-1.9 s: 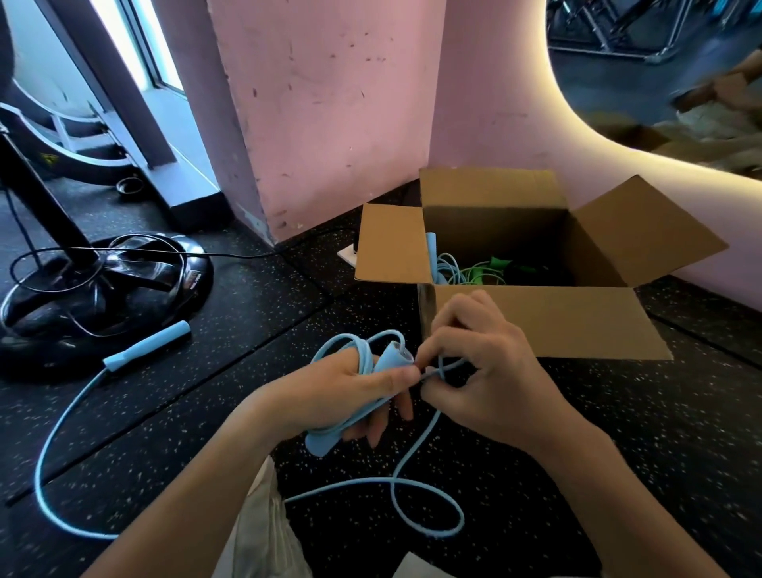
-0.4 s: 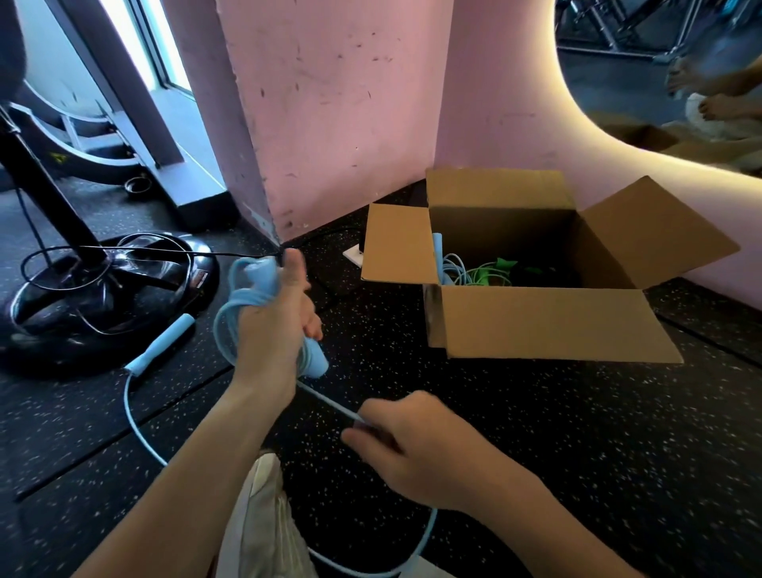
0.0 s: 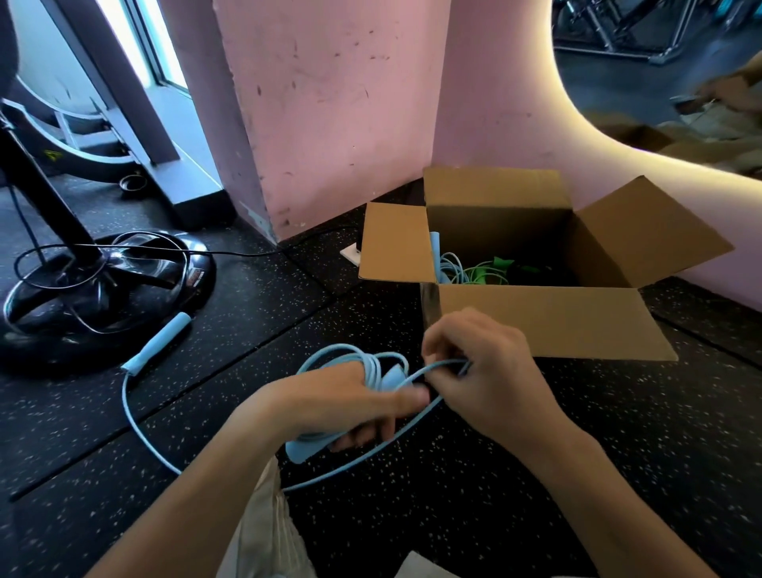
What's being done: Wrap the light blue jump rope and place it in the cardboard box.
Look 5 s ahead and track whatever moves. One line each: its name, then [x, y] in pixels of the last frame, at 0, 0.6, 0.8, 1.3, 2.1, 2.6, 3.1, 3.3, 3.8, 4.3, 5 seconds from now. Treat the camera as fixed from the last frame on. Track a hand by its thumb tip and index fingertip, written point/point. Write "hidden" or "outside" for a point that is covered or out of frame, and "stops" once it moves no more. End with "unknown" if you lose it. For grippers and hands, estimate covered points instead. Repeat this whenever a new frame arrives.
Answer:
light blue jump rope: [355, 403] [334, 377] [333, 369] [327, 352] [392, 430] [312, 332] [380, 405] [398, 422] [292, 326] [371, 406] [410, 396]
left hand: [433, 395]/[382, 442] [365, 292]/[386, 378] [366, 287]/[376, 356] [306, 242]/[356, 319] [450, 358]/[420, 461] [266, 250]/[324, 284] [420, 350]/[414, 440] [446, 364]/[431, 462] [269, 246]/[304, 295] [394, 329]/[393, 426] [426, 349]/[432, 397]
right hand: [435, 360]/[437, 358] [451, 332]/[459, 305] [520, 289]/[513, 275] [458, 342]/[440, 346] [456, 301]/[489, 361] [365, 400]/[396, 443] [431, 331]/[454, 377] [463, 302]/[486, 358] [355, 404]/[396, 455] [385, 360]/[430, 399] [416, 339]/[446, 341]

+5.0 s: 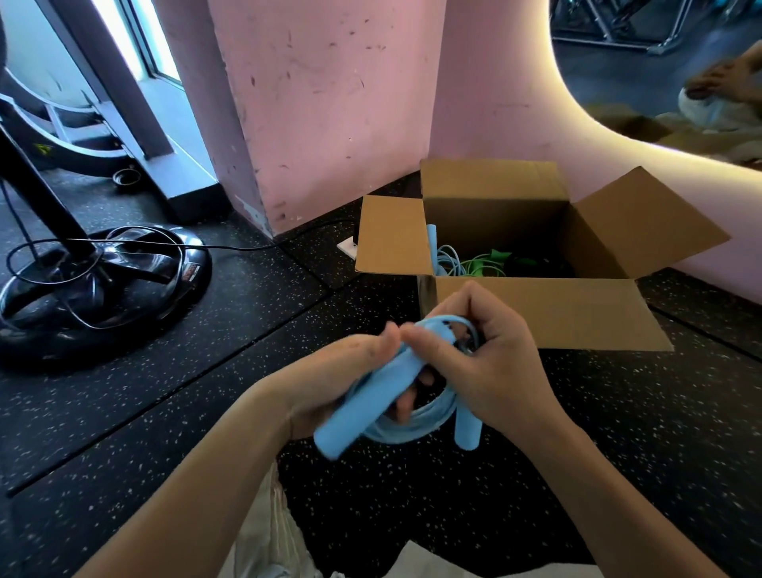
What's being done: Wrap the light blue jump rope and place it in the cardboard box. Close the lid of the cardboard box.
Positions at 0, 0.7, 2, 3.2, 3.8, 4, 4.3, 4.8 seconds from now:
light blue jump rope: [405, 387] [433, 361] [513, 293] [433, 404] [467, 514] stops
brown cardboard box: [518, 261] [518, 261] [518, 261] [430, 427] [443, 430] [443, 430] [443, 442] [436, 425]
left hand: [419, 340]/[427, 388] [431, 340]/[429, 340] [480, 313]/[483, 285] [421, 393]/[409, 331] [344, 393]/[339, 369] [277, 369]/[252, 324] [259, 345]/[215, 312] [355, 426]/[352, 389]
right hand: [410, 330]/[441, 332] [431, 294]/[427, 335] [493, 285]/[497, 304] [439, 364]/[454, 335] [513, 394]/[508, 376] [619, 355]/[634, 328] [632, 340]/[674, 304] [532, 429]/[533, 396]

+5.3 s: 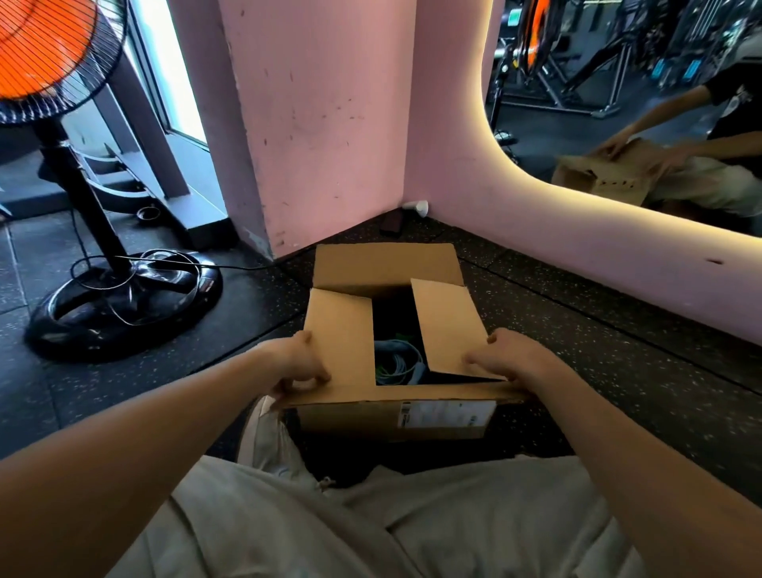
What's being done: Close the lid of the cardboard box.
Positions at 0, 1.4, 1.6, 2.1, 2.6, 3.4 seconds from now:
brown cardboard box: [393, 358] [394, 346] [394, 344] [392, 353] [399, 350] [447, 263]
left hand: [331, 374]/[307, 328] [351, 289]/[319, 273] [342, 250]/[338, 260] [323, 313]/[330, 307] [357, 383]/[334, 308] [409, 275]/[399, 235]
right hand: [465, 357]/[493, 346] [454, 341]/[476, 321] [456, 341]/[477, 320] [456, 338]/[472, 309] [451, 396]/[472, 323] [474, 281]/[498, 260]

